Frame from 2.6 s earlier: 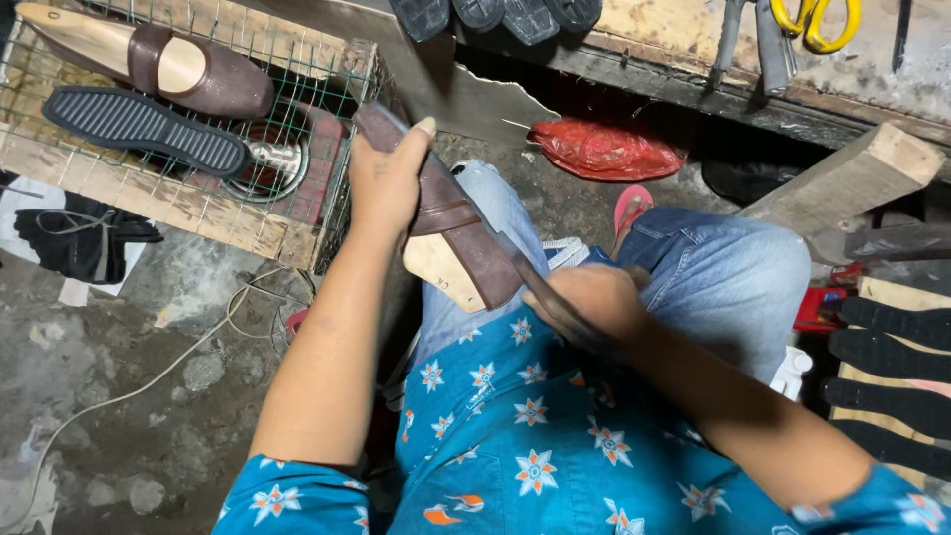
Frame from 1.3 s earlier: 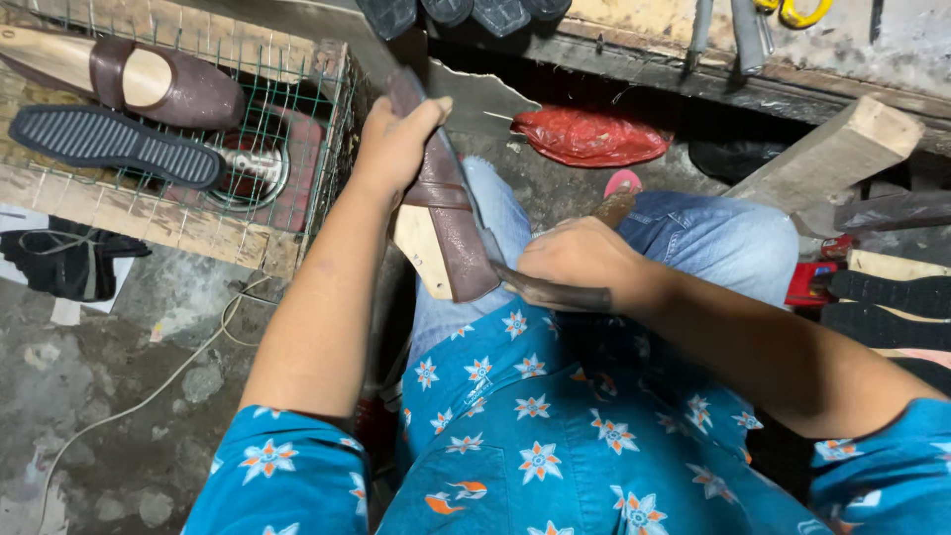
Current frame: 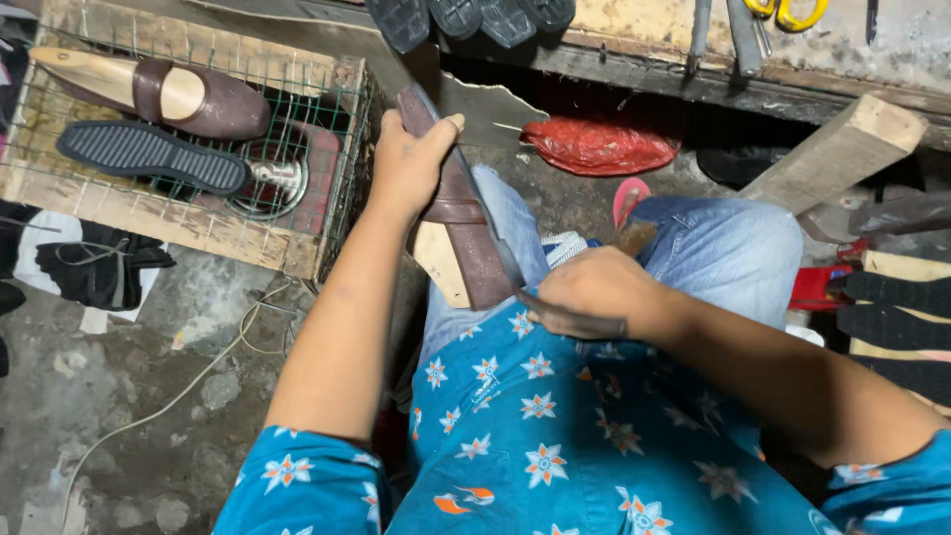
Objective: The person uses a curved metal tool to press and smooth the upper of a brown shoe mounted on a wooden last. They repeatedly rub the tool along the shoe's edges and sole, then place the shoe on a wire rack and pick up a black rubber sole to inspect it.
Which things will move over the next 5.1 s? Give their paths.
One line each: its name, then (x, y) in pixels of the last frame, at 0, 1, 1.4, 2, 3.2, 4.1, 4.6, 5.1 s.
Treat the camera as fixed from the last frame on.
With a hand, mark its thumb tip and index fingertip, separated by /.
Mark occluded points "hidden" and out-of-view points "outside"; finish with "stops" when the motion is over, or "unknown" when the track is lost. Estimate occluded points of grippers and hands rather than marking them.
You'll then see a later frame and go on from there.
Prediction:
brown strap shoe with black sole on wooden last: (455, 213) (469, 217) (467, 230) (453, 230) (486, 272) (490, 275) (509, 281) (514, 285)
cobbler's hammer with curved metal head: (571, 320) (551, 274) (577, 237) (572, 302) (575, 316) (555, 273) (597, 285) (589, 290)
left hand: (453, 121)/(422, 122) (480, 136)/(438, 116) (468, 169)/(424, 119) (437, 145)/(401, 143) (477, 190)/(439, 167) (460, 173)/(449, 156) (473, 197)/(488, 170) (477, 193)/(497, 182)
right hand: (544, 313)/(562, 305) (516, 268)/(548, 267) (523, 268)/(532, 277) (525, 297)/(552, 299) (536, 314)/(555, 311) (520, 265)/(541, 270) (559, 285)/(571, 281) (535, 276)/(555, 276)

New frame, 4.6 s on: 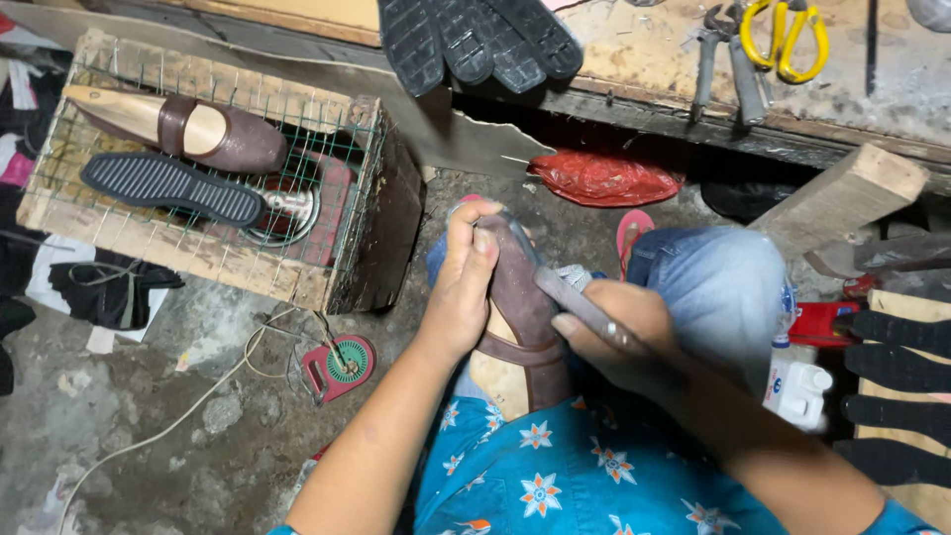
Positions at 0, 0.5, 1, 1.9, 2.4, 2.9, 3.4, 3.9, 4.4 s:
brown strap shoe with black sole on wooden last: (519, 321) (525, 326) (502, 334) (432, 278) (436, 282) (413, 242) (444, 252) (458, 267) (447, 238)
cobbler's hammer with curved metal head: (606, 325) (599, 335) (554, 283) (457, 239) (497, 266) (573, 203) (566, 207) (585, 215) (599, 182)
left hand: (485, 239)/(500, 212) (489, 237)/(509, 226) (444, 208)/(479, 220) (317, 151)/(360, 176) (333, 151)/(381, 183) (330, 93)/(381, 148) (392, 110)/(437, 163) (436, 148)/(465, 199) (398, 90)/(434, 141)
right hand: (568, 325)/(580, 321) (546, 319)/(565, 320) (502, 282)/(539, 285) (417, 243)/(399, 203) (458, 255)/(435, 217) (559, 239)/(550, 211) (509, 227)/(522, 217) (511, 241)/(526, 229) (569, 219)/(574, 156)

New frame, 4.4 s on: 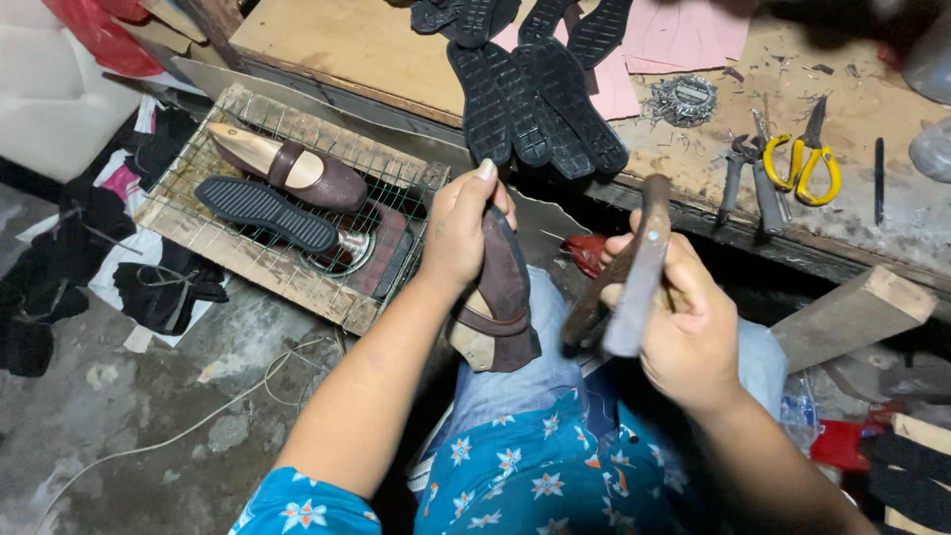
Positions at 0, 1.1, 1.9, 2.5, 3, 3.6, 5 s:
brown strap shoe with black sole on wooden last: (499, 293) (499, 298) (491, 299) (486, 297) (494, 306) (474, 296) (501, 310)
cobbler's hammer with curved metal head: (639, 265) (561, 289) (560, 315) (578, 333) (545, 240) (562, 321) (571, 289)
left hand: (484, 169)/(502, 212) (472, 166)/(493, 209) (464, 172)/(488, 213) (447, 172)/(475, 208) (460, 186)/(491, 227) (414, 169)/(459, 208) (460, 201)/(505, 242)
right hand: (611, 291)/(620, 240) (530, 286)/(531, 245) (523, 293)/(519, 251) (541, 323)/(548, 276) (502, 248)/(536, 187) (526, 321)/(533, 279) (523, 297)/(554, 229)

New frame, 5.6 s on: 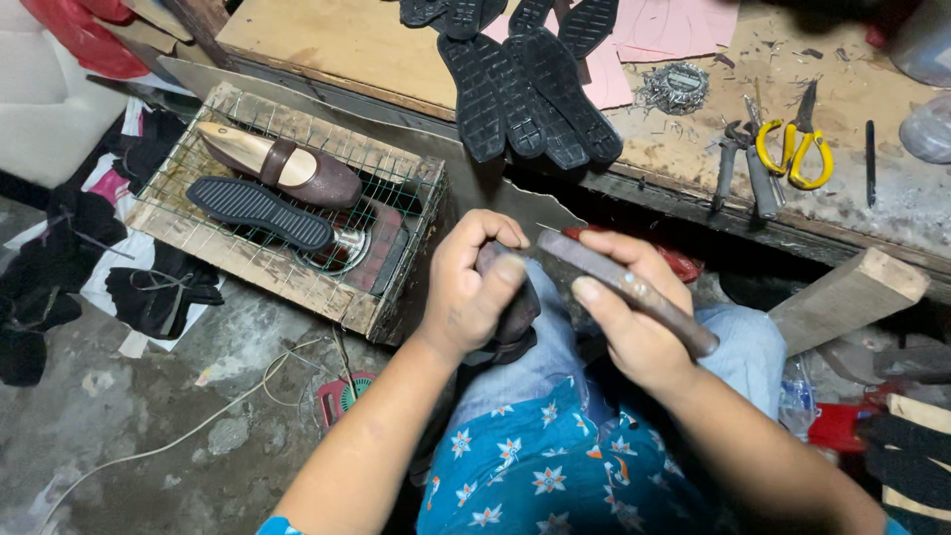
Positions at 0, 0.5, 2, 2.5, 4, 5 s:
brown strap shoe with black sole on wooden last: (514, 309) (538, 324) (551, 283) (573, 314) (508, 301) (471, 302)
cobbler's hammer with curved metal head: (629, 287) (655, 388) (679, 322) (676, 394) (684, 286) (582, 336)
left hand: (519, 259)/(515, 241) (569, 346)/(558, 290) (581, 309)/(574, 249) (597, 339)/(593, 290) (522, 221)/(519, 213) (426, 190)/(438, 198)
right hand: (583, 288)/(589, 244) (601, 380)/(607, 325) (618, 322)/(613, 278) (651, 359)/(600, 329) (620, 295)/(626, 271) (548, 351)/(544, 333)

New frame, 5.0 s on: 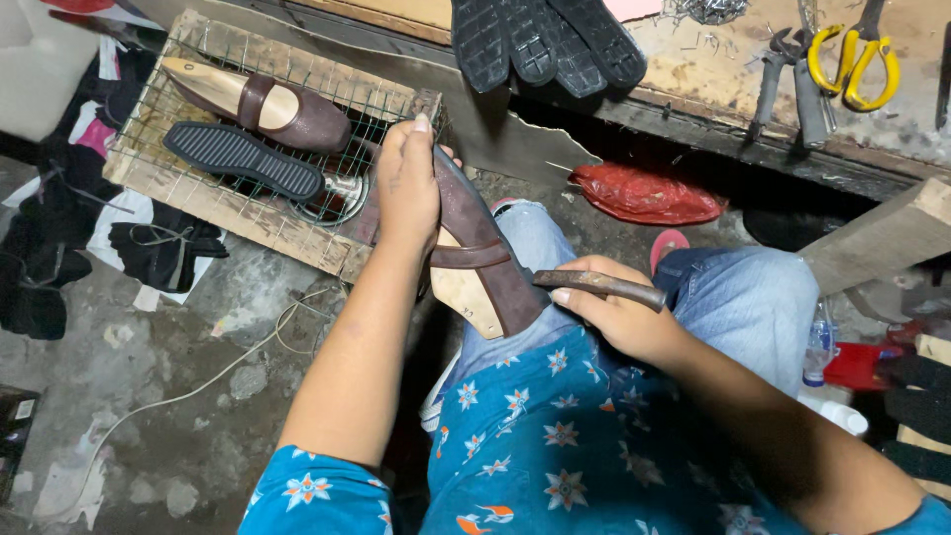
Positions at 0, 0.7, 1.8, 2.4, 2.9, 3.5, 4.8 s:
brown strap shoe with black sole on wooden last: (475, 248) (481, 258) (470, 254) (483, 251) (553, 250) (603, 292) (626, 295)
cobbler's hammer with curved metal head: (596, 282) (589, 262) (575, 287) (586, 291) (726, 306) (695, 342) (732, 337)
left hand: (421, 123)/(436, 133) (427, 146)/(446, 151) (407, 138)/(427, 147) (444, 128)/(458, 130) (598, 272)/(566, 193) (641, 308)/(626, 237) (622, 333)/(608, 258)
right hand: (559, 298)/(554, 280) (547, 274)/(536, 262) (539, 289)/(533, 267) (553, 286)/(536, 269) (662, 305)/(672, 246) (630, 329)/(660, 270) (687, 338)/(688, 304)

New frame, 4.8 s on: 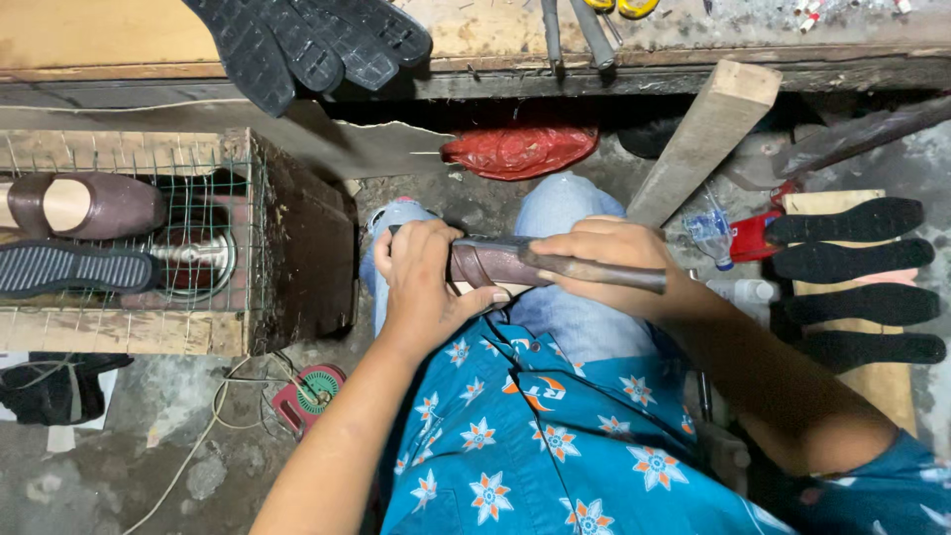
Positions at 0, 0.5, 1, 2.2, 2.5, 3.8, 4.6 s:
brown strap shoe with black sole on wooden last: (490, 263) (479, 270) (486, 268) (481, 273) (475, 272) stops
cobbler's hammer with curved metal head: (588, 269) (606, 287) (601, 283) (654, 226) (637, 223) (506, 190) (411, 211)
left hand: (502, 300)/(459, 235) (485, 302)/(443, 239) (491, 303)/(450, 238) (403, 223)/(401, 230) (404, 221)/(395, 224) (410, 218)/(394, 219) (394, 222)/(392, 223)
right hand: (553, 285)/(539, 253) (572, 281)/(548, 259) (561, 277)/(527, 251) (622, 256)/(623, 248) (595, 265)/(590, 268) (477, 231)/(503, 214) (416, 253)/(433, 221)

